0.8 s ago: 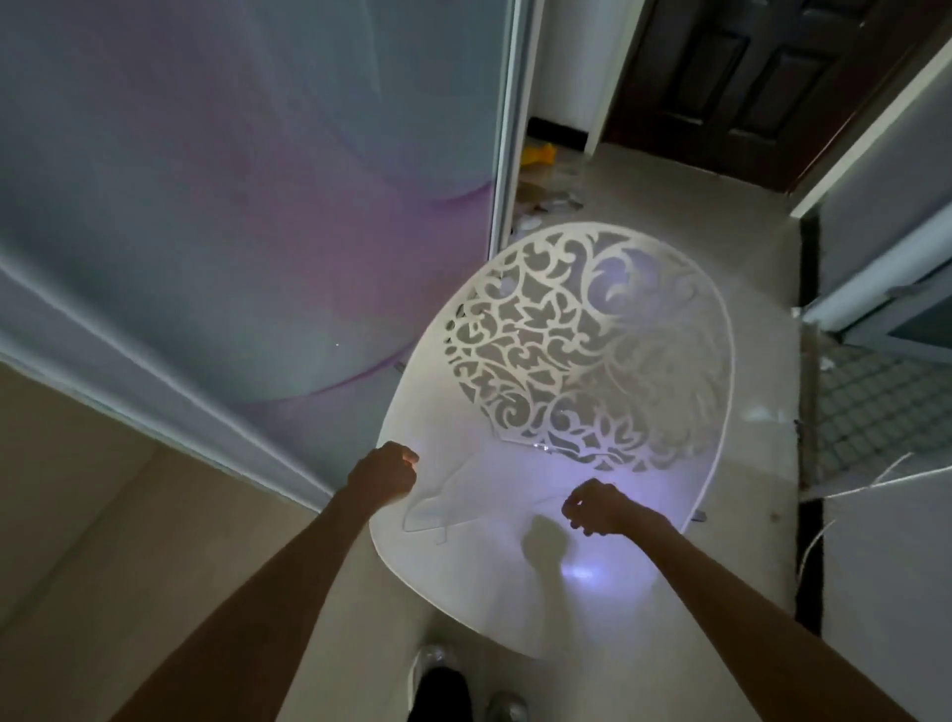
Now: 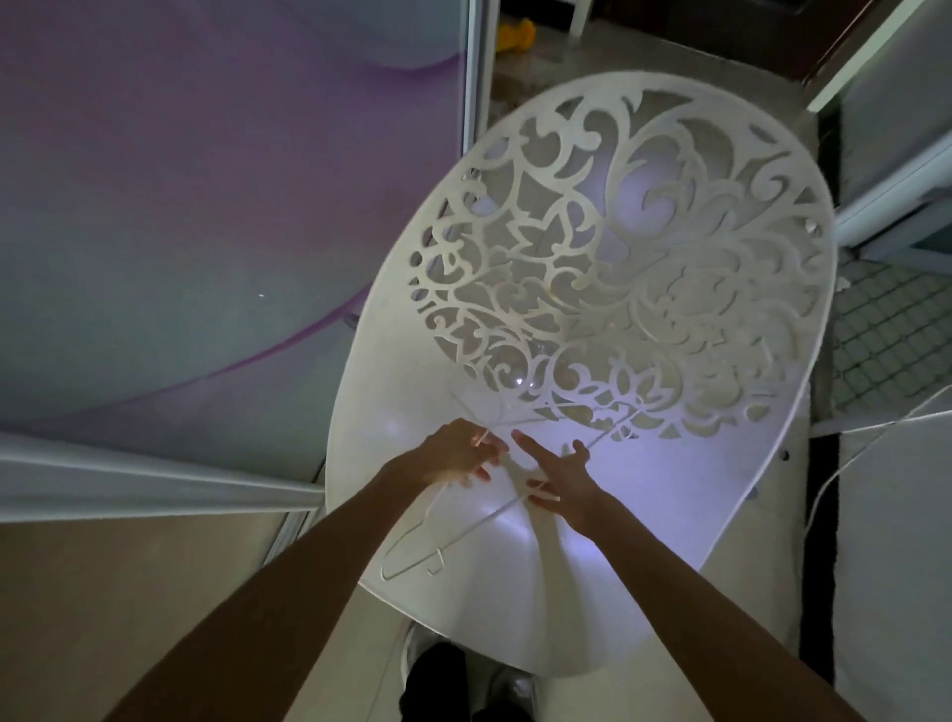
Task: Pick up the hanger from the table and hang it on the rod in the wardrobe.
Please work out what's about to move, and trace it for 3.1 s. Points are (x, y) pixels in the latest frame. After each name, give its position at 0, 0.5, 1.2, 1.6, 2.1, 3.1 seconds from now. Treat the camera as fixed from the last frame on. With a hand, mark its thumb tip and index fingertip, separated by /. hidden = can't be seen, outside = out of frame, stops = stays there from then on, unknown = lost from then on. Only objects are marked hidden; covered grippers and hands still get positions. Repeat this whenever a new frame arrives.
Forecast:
white wire hanger: (498, 469) (356, 608) hidden hidden hidden hidden
left hand: (504, 444)/(504, 455) (430, 525)/(455, 595) unknown
right hand: (519, 430)/(544, 433) (520, 495)/(486, 498) unknown

